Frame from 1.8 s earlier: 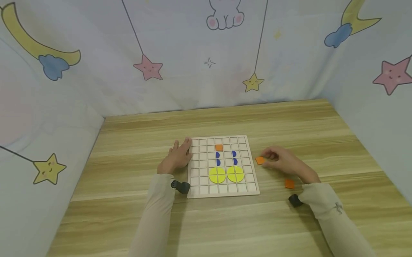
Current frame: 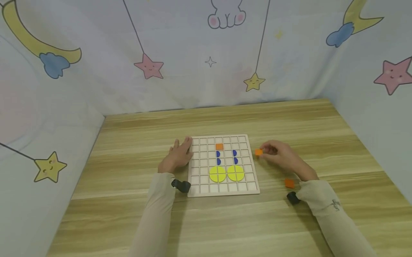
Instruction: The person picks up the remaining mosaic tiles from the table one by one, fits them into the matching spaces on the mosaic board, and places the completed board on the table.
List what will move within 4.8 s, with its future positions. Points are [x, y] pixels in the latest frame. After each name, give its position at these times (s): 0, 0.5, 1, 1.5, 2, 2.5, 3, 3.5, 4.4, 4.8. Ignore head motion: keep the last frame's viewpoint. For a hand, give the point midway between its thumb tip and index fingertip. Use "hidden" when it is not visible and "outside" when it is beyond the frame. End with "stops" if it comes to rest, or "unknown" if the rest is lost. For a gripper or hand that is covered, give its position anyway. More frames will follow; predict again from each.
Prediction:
orange square mosaic tile: [259, 152] [253, 149] [244, 149] [239, 148] [235, 146] [232, 146] [229, 146] stops
right hand: [256, 152] [250, 149] [242, 149] [236, 148] [232, 147] [230, 146] [226, 145] stops

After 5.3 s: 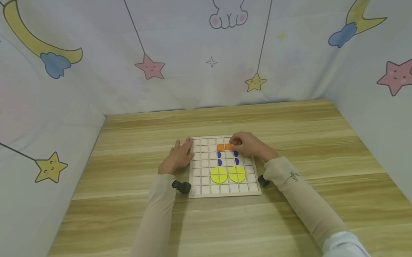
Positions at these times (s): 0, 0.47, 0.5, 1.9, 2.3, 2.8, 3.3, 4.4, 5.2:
right hand: [226, 146] [229, 145] [229, 145] [260, 156] [267, 164] [278, 171] [285, 177] [286, 183] [288, 178]

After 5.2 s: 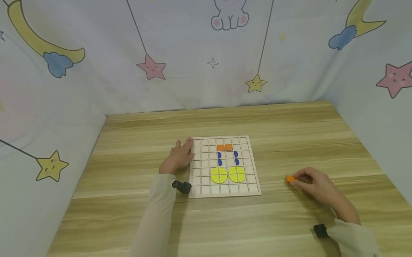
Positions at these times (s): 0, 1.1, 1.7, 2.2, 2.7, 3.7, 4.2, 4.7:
orange square mosaic tile: [290, 178] [270, 153] [259, 147] [248, 145] [241, 146] [237, 146] stops
right hand: [287, 178] [266, 154] [256, 147] [245, 146] [237, 146] stops

